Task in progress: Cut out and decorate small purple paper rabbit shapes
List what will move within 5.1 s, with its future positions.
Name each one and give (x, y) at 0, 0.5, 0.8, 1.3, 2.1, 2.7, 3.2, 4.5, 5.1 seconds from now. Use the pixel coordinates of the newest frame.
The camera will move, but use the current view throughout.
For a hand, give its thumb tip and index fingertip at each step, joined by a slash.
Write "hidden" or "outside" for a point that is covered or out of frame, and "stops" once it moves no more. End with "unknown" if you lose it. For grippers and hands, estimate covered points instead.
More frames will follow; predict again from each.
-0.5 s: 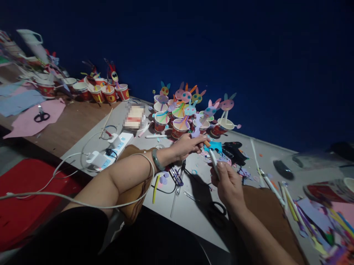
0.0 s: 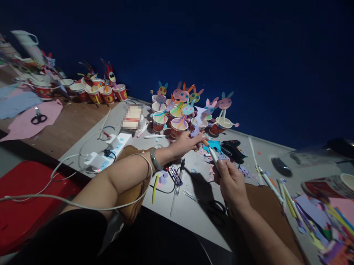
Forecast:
purple paper cutout: (198, 124) (202, 134) (209, 139) (200, 133) (206, 128) (203, 133) (204, 133) (193, 159) (214, 139)
white marker with blue end: (213, 155) (234, 159) (235, 153) (219, 159) (215, 159) (213, 159) (213, 163) (182, 188) (182, 188)
orange marker cap: (206, 143) (215, 148) (211, 149) (211, 149) (210, 150) (208, 152) (209, 154) hidden (181, 167)
white marker with gray band: (270, 185) (270, 185) (270, 185) (270, 185) (270, 185) (270, 185) (270, 185) (266, 178) (210, 154)
left hand: (208, 134)/(208, 140) (215, 144)/(214, 148) (220, 155)/(214, 157) (211, 141)/(208, 143) (214, 144)/(207, 147) (212, 145)/(207, 150) (214, 148)/(207, 150) (188, 169)/(189, 168) (215, 156)/(199, 156)
right hand: (218, 160)/(214, 168) (214, 160)/(220, 159) (216, 154)/(220, 158) (220, 165)/(213, 168) (215, 165)/(214, 167) (215, 162)/(211, 167) (213, 167)/(210, 169) (266, 169)/(280, 184) (207, 153)/(213, 153)

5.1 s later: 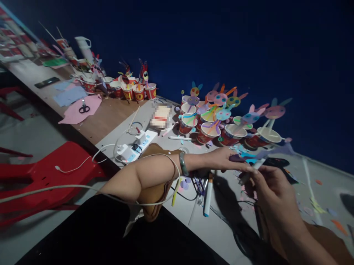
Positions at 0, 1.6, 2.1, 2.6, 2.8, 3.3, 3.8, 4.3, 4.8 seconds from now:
purple paper cutout: (260, 155) (279, 172) (285, 202) (277, 203) (281, 207) (282, 208) (267, 159) (259, 132) (262, 132)
white marker with gray band: (252, 171) (255, 183) (247, 208) (241, 204) (243, 206) (247, 205) (268, 179) (284, 158) (288, 160)
left hand: (260, 175)/(235, 170) (261, 191)/(244, 184) (241, 194)/(233, 186) (249, 205)/(235, 198) (228, 210)/(229, 209) (219, 208)/(230, 211) unknown
right hand: (248, 169)/(254, 170) (261, 191)/(259, 178) (179, 136)/(178, 130) (171, 134)/(173, 129) (172, 132)/(173, 129) (171, 131)/(172, 128) (249, 143)/(256, 139) (302, 147)/(315, 143) (299, 150)/(311, 144)

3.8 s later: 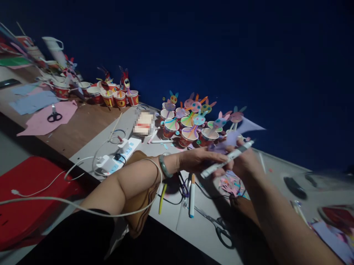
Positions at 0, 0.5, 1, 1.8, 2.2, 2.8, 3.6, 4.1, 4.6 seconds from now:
purple paper cutout: (232, 158) (225, 135) (227, 135) (234, 146) (222, 166) (212, 138) (214, 147) (212, 135) (249, 224)
white marker with gray band: (232, 181) (247, 159) (248, 161) (240, 164) (241, 173) (191, 197) (191, 197) (191, 197) hidden
right hand: (220, 145)/(225, 140) (255, 146)/(262, 142) (253, 148)/(260, 143) (244, 153)/(250, 152) (236, 157)/(245, 155) (188, 173)/(186, 166) (241, 168)/(247, 173) unknown

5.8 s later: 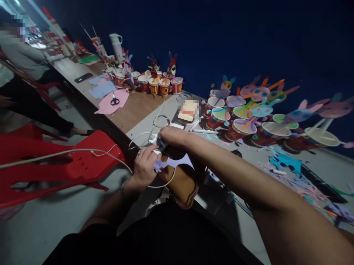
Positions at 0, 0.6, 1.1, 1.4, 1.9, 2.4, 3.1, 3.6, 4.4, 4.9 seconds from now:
purple paper cutout: (173, 162) (154, 131) (162, 129) (155, 126) (156, 123) (154, 131) (211, 176) (246, 184) (308, 141) outside
black hot glue gun: (236, 155) (236, 155) (236, 155) (236, 155) (236, 155) (236, 155) (243, 169) (226, 159) (225, 154) (224, 151)
black power plug: (161, 143) (163, 140) (179, 136) (186, 142) (187, 148) (184, 147) (178, 136) stops
left hand: (158, 156)/(158, 158) (156, 138)/(152, 134) (157, 139)/(152, 136) (156, 135)/(150, 130) (155, 138)/(151, 135) (157, 139)/(151, 134) (208, 183)/(199, 172) (235, 188)/(232, 181) (266, 151)/(265, 146) outside
right hand: (164, 139)/(164, 140) (163, 136)/(162, 137) (177, 140)/(176, 137) (183, 148)/(185, 141) (185, 155)/(186, 147) (182, 153)/(185, 148) (249, 179)/(252, 176) (228, 169)/(228, 166) (349, 203)/(349, 199) (243, 168)/(244, 158)

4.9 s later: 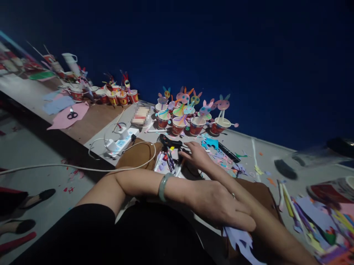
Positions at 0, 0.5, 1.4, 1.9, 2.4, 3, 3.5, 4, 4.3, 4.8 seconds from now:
purple paper cutout: (241, 241) (239, 187) (202, 142) (200, 146) (199, 144) (200, 144) (198, 148) (196, 123) (196, 123) (190, 128)
black flashlight: (228, 152) (228, 152) (228, 152) (224, 148) (204, 162) (184, 166) stops
thin dark pen: hidden hidden hidden hidden hidden hidden hidden (173, 165) (173, 165) (188, 158)
left hand: (238, 220)/(232, 223) (229, 186)/(213, 176) (199, 141)/(201, 146) (197, 146)/(196, 149) (196, 144)/(195, 147) (198, 144)/(197, 147) (197, 147)/(197, 150) (190, 129)/(193, 130) (191, 129)/(191, 131) (189, 128)/(188, 129)
right hand: (181, 152)/(183, 145) (176, 149)/(172, 141) (247, 191)/(246, 186) (226, 153)/(226, 151) (203, 174)/(205, 160) (210, 152)/(209, 153) (238, 172)/(247, 180) (230, 161)/(232, 162) (197, 160)/(192, 159) (182, 159)/(181, 164)

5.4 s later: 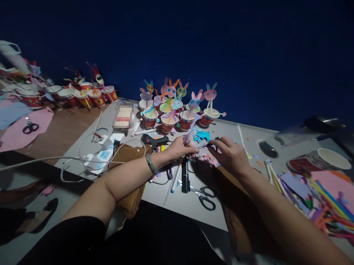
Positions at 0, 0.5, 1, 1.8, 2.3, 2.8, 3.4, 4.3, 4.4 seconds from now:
purple paper cutout: (190, 133) (191, 133) (189, 132) (189, 140) (185, 135) (193, 148) (190, 149) (192, 146) (191, 145)
thin dark pen: (206, 145) (213, 145) (211, 143) (206, 146) hidden hidden hidden hidden hidden
pile of colored paper scraps: (207, 148) (207, 148) (207, 148) (207, 148) (207, 148) (229, 143) (233, 148) stops
left hand: (204, 151)/(189, 146) (204, 153)/(188, 146) (203, 151)/(187, 144) (201, 153)/(191, 151) (189, 141)/(185, 142) (186, 154)/(191, 151) (185, 153)/(187, 150) (181, 152)/(185, 148) (181, 152)/(184, 148)
right hand: (208, 146)/(209, 143) (224, 135)/(226, 129) (225, 134)/(226, 133) (213, 137)/(215, 136) (190, 141)/(185, 136) (203, 150)/(196, 146) (207, 164)/(203, 165) (197, 152)/(191, 153) (202, 154)/(193, 150)

